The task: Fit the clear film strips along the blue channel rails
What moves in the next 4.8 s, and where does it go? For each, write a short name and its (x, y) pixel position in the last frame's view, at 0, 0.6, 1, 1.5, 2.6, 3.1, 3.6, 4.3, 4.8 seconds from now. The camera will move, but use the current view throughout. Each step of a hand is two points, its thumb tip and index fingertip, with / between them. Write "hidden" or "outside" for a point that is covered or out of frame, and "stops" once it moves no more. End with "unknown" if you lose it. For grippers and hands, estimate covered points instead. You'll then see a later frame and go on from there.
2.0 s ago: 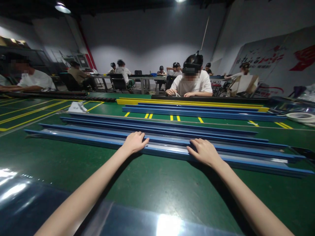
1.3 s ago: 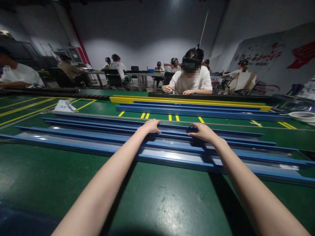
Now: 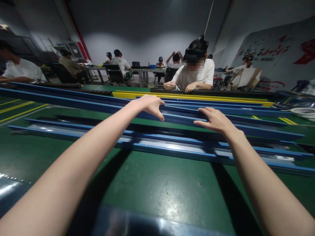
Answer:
blue channel rail: (160, 114) (159, 149) (151, 166) (149, 171) (152, 172) (150, 171) (131, 169) (116, 169) (113, 169)
left hand: (163, 119)/(165, 104) (150, 165)/(155, 136) (144, 184)/(151, 152) (140, 186)/(149, 155) (205, 176)/(200, 169) (211, 177)/(201, 171) (180, 167)/(177, 164) (168, 167)/(163, 163) (207, 182)/(197, 171)
right hand: (194, 122)/(197, 110) (199, 166)/(201, 145) (191, 186)/(195, 162) (183, 190)/(190, 166) (231, 172)/(227, 173) (231, 173)/(231, 179) (227, 177)/(225, 173) (228, 175)/(225, 174) (222, 174)/(220, 173)

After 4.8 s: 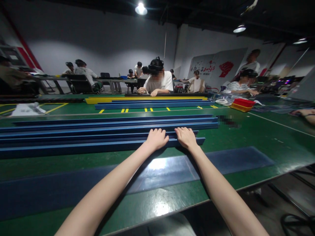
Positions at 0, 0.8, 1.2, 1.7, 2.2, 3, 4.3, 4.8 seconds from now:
blue channel rail: (102, 146) (98, 146) (98, 146) (95, 146) (91, 145) (76, 143) (70, 145) (69, 144)
left hand: (168, 136)/(163, 135) (151, 137)/(143, 136) (148, 136)/(141, 137) (143, 134)/(138, 136) (140, 133)/(135, 137) (132, 133)/(128, 136) (153, 132)/(151, 134) (153, 131)/(151, 134)
right hand: (175, 130)/(176, 133) (173, 132)/(177, 134) (171, 132)/(177, 136) (170, 132)/(173, 134) (167, 132)/(171, 134) (165, 133)/(168, 133) (167, 134)/(170, 132) (168, 135)/(169, 131)

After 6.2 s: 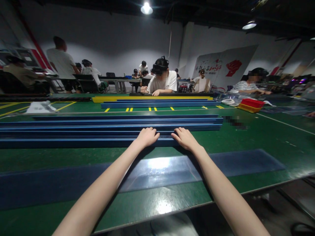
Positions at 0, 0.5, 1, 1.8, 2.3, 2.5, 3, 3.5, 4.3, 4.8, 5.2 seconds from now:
clear film strip: (145, 174) (145, 174) (145, 173) (145, 171) (102, 156) (97, 151) (92, 149) (92, 149) (91, 147) (90, 144) (90, 143)
left hand: (159, 133)/(155, 134) (159, 157)/(159, 155) (160, 167)/(159, 160) (159, 163)/(158, 159) (161, 149)/(159, 148) (160, 138)/(159, 138) (158, 132)/(156, 131) (160, 132)/(159, 131) (169, 145)/(165, 135) (164, 142)/(167, 134) (166, 145)/(167, 132)
right hand: (171, 134)/(174, 133) (171, 135)/(174, 134) (172, 134)/(174, 134) (172, 134)/(174, 133) (179, 128)/(178, 127) (176, 129)/(174, 129) (168, 137)/(166, 129) (167, 136)/(167, 131) (179, 133)/(181, 136) (181, 129)/(178, 129) (169, 136)/(169, 131)

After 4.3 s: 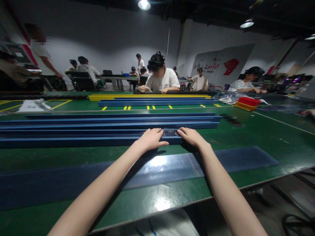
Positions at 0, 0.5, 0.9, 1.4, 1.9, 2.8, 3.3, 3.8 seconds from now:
clear film strip: (89, 146) (88, 143) (88, 142) (87, 142) (87, 139) stops
left hand: (168, 143)/(164, 134) (163, 140)/(166, 132) (165, 143)/(166, 131) (164, 140)/(161, 129) (163, 139)/(161, 129) (160, 133)/(158, 128) stops
right hand: (178, 131)/(179, 134) (180, 127)/(177, 127) (168, 134)/(167, 129) (177, 132)/(174, 130) (176, 131)/(173, 129) (178, 130)/(179, 131) (167, 134)/(166, 132) (175, 131)/(176, 132)

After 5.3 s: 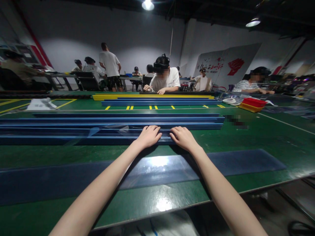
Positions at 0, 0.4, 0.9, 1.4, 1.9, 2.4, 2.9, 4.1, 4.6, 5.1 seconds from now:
left hand: (161, 134)/(161, 129) (161, 133)/(161, 129) (162, 133)/(161, 129) (165, 135)/(165, 134) (158, 128)/(154, 130) (165, 134)/(162, 135) (163, 132)/(159, 134) (163, 134)/(163, 134) (158, 130)/(156, 132) (158, 130)/(155, 132)
right hand: (170, 134)/(171, 133) (175, 132)/(176, 133) (174, 133)/(176, 134) (177, 132)/(173, 131) (185, 132)/(179, 130) (181, 133)/(175, 130) (183, 133)/(177, 131) (179, 132)/(175, 131) (181, 133)/(176, 133) (177, 135)/(173, 134)

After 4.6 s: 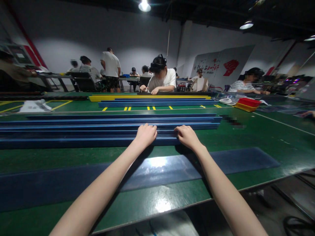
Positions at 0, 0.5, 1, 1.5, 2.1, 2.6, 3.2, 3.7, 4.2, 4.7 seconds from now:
left hand: (156, 131)/(154, 132) (156, 131)/(153, 132) (161, 134)/(159, 135) (158, 131)/(155, 133) (161, 133)/(158, 135) (159, 132)/(156, 134) (162, 135)/(160, 136) (158, 132)/(156, 135) (163, 134)/(161, 135) (162, 134)/(159, 135)

